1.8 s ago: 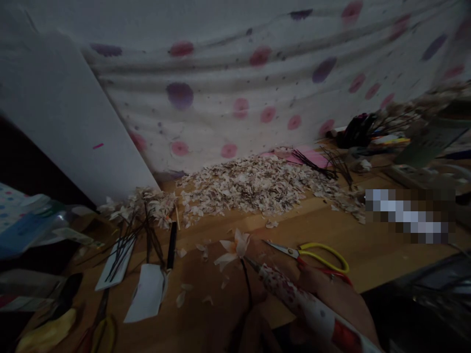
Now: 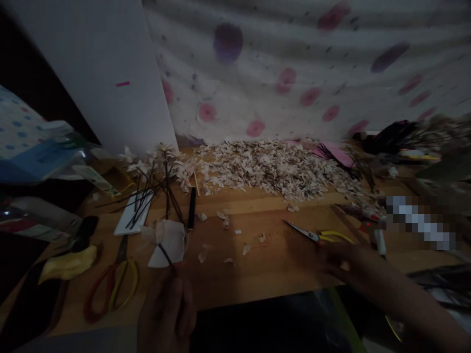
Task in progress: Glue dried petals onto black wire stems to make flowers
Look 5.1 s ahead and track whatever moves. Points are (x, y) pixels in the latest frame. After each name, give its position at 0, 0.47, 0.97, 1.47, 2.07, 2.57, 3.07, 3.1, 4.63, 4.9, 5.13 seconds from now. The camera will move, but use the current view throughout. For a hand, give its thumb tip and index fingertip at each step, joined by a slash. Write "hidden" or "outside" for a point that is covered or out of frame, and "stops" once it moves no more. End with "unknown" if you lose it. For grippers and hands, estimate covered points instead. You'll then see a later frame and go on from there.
dried-petal flower on black wire stem: (158, 243) (150, 244) (149, 243) (152, 241) (178, 236) (192, 229) (208, 223) (210, 223) hidden hidden hidden
pale dried petal: (202, 256) (202, 256) (202, 256) (202, 256) (210, 260) (222, 244) (236, 260) (237, 261) (402, 245) (445, 251) (455, 260)
left hand: (182, 277)/(179, 275) (169, 268)/(174, 263) (163, 264)/(171, 262) (166, 263)/(174, 259) (190, 259)/(193, 261) (212, 245)/(212, 250) unknown
right hand: (317, 265)/(324, 274) (229, 247)/(232, 253) (217, 245)/(202, 249) (209, 246)/(206, 250) (216, 254)/(220, 261) (223, 245)/(229, 247) (238, 259)/(253, 259) (239, 261)/(254, 261) (376, 233)/(387, 240) (404, 235)/(420, 239) (411, 239)/(427, 247)

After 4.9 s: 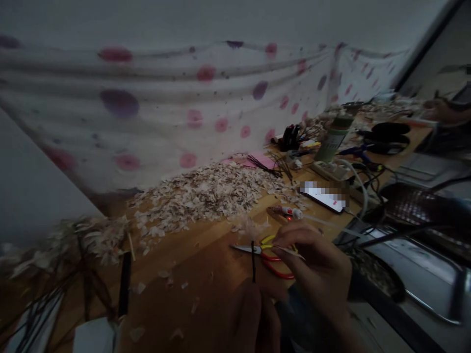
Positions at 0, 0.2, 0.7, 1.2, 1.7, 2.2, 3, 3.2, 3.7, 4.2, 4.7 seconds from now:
dried-petal flower on black wire stem: hidden hidden (260, 238) (260, 222) (259, 222) (260, 232) (267, 240) (267, 240) (264, 239) (261, 239) (256, 243)
pale dried petal: (290, 252) (297, 257) (299, 258) (294, 246) (302, 248) (304, 254) (289, 252) (289, 249) (286, 245) (281, 247) hidden
right hand: (272, 245)/(275, 248) (277, 246)/(280, 254) (280, 247)/(282, 252) (283, 234)/(283, 237) (291, 237)/(292, 242) (293, 241)/(292, 247) (292, 241)/(288, 245) (295, 240)/(287, 244) (289, 235)/(284, 236) (288, 237)/(280, 242) (290, 242)/(278, 248)

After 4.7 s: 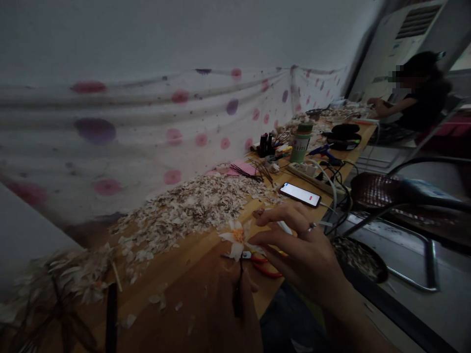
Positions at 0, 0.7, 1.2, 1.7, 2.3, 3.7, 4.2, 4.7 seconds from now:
dried-petal flower on black wire stem: (240, 245) (219, 249) (221, 254) (222, 256) (220, 257) hidden outside outside
left hand: (245, 277)/(240, 262) (229, 279)/(239, 294) (229, 282)/(228, 266) (225, 285)/(220, 271) (227, 287)/(227, 276) unknown
right hand: (262, 237)/(253, 244) (260, 255)/(257, 258) (240, 266)/(224, 259) (246, 260)/(230, 262) (240, 268)/(223, 264) (203, 276)/(222, 290) (192, 311)/(186, 322) outside

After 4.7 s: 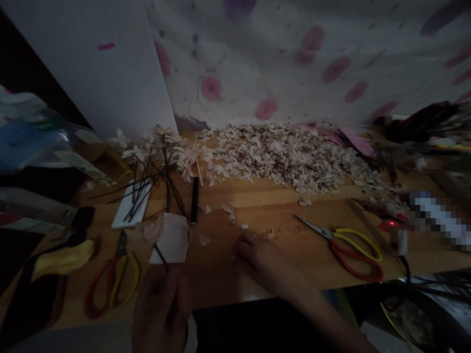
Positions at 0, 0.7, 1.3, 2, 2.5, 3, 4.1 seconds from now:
dried-petal flower on black wire stem: (154, 242) (163, 239) (271, 229) (336, 240) (349, 245) (344, 247) (330, 248)
pale dried petal: (233, 257) (247, 242) (302, 245) (380, 255) (379, 244) hidden hidden
left hand: (176, 267)/(174, 287) (189, 267)/(185, 290) (292, 265)/(272, 275) (391, 296)/(326, 295) (404, 302)/(335, 299) (389, 298)/(330, 290) (345, 286)/(320, 289)
right hand: (238, 256)/(237, 260) (251, 242)/(246, 247) (317, 252)/(303, 240) (409, 267)/(405, 264) (415, 263)/(426, 256) (385, 261)/(398, 236) (390, 258)/(418, 233)

